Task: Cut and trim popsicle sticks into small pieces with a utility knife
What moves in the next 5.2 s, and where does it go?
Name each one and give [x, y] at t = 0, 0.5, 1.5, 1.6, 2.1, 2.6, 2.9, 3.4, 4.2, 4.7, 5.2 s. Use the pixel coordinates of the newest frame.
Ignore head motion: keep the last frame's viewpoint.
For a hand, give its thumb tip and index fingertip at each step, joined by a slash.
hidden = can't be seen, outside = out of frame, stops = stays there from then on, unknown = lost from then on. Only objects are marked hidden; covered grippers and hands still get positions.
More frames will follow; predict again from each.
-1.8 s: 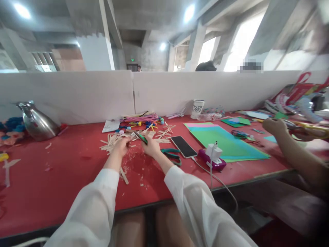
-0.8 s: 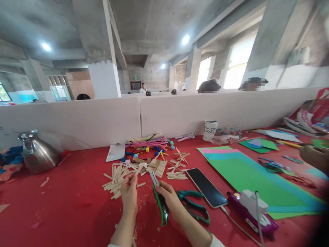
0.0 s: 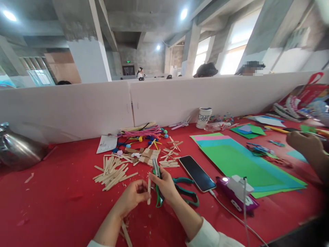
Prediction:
green utility knife: [157, 182] [156, 185] [153, 177] [151, 174] [150, 188] [151, 190] stops
wooden popsicle stick: [149, 190] [149, 198] [135, 173] stops
left hand: [156, 197]/[149, 193] [150, 188]/[146, 193] [138, 177]/[136, 182] [137, 177]/[134, 182] [136, 177]/[136, 178] stops
right hand: [149, 173]/[154, 174] [145, 179]/[150, 179] [147, 178]/[145, 166] [149, 178]/[144, 159] [150, 188]/[139, 172] [150, 189]/[140, 175] [150, 189]/[141, 174] [152, 190]/[141, 174] [152, 193]/[140, 176] [146, 190]/[138, 174] [151, 191]/[140, 175]

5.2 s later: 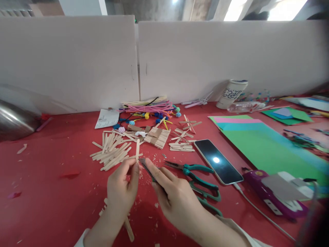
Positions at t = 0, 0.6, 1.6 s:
green utility knife: [160, 184] [162, 188] [167, 178]
wooden popsicle stick: [137, 153] [136, 152] [151, 159]
left hand: [138, 164]/[139, 166] [137, 162]/[137, 167] [151, 171]/[150, 176]
right hand: [159, 182]/[145, 160] [151, 183]/[140, 160] [150, 170]/[154, 170]

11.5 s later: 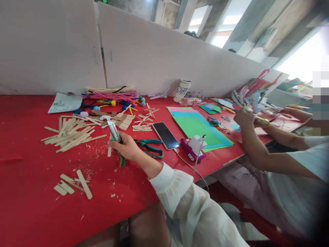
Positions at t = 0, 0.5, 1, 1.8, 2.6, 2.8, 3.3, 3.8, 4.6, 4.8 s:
green utility knife: [118, 142] [118, 143] [118, 143] [122, 140] [122, 139] [123, 139] [125, 138] [121, 141] [117, 150] [117, 151]
wooden popsicle stick: [110, 145] [111, 146] [110, 144] [114, 137] [115, 137] [115, 137] [119, 134] [112, 139] [96, 132] [96, 131]
right hand: [108, 143]/[114, 144] [108, 143]/[114, 143] [110, 143]/[115, 143] [111, 138]/[117, 138] [112, 138]/[116, 137] [112, 138]/[117, 137] [115, 139]/[119, 137] [109, 137]/[115, 139] [110, 150]/[106, 136] [110, 150]/[105, 137]

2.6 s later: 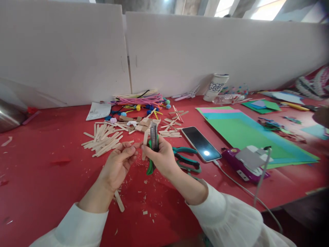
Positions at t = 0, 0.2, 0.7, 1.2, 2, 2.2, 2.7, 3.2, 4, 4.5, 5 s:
green utility knife: [153, 147] [154, 147] [156, 146] [151, 149] [147, 159] [148, 160] [147, 160] [148, 161] [153, 169] [148, 158] [148, 158]
wooden popsicle stick: [145, 145] [145, 145] [149, 141] [141, 146] [126, 138] stops
left hand: [137, 150]/[129, 147] [139, 150]/[129, 148] [139, 149]/[132, 149] [142, 151]/[140, 156] [130, 145]/[129, 147] [129, 145]/[128, 146] [130, 145]/[129, 146] [129, 145]/[130, 147] stops
right hand: [142, 146]/[146, 144] [142, 146]/[147, 144] [144, 147]/[149, 144] [139, 144]/[144, 146] [140, 159]/[135, 143] [140, 159]/[134, 144] [141, 159]/[134, 141] [142, 159]/[135, 141] [140, 157]/[133, 142] [141, 157]/[135, 145] [142, 157]/[135, 141]

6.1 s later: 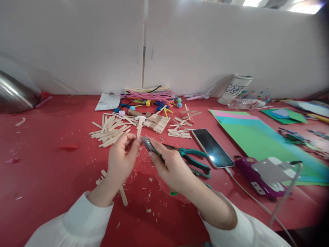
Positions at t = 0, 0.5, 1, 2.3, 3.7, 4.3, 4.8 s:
green utility knife: [158, 157] [159, 159] [162, 169] [161, 160] [160, 158] [160, 157] [161, 163]
wooden popsicle stick: [139, 131] [140, 131] [140, 132] [139, 136] [142, 133] [143, 133] [146, 136]
left hand: [140, 138]/[137, 143] [140, 140]/[139, 144] [138, 142]/[138, 146] [144, 139]/[143, 144] [144, 143]/[145, 147] [143, 143]/[144, 146] [140, 146]/[144, 150]
right hand: [151, 153]/[143, 140] [152, 154]/[144, 147] [148, 154]/[140, 149] [148, 145]/[153, 150] [152, 155]/[156, 159] [152, 154]/[157, 160] [153, 157]/[158, 161]

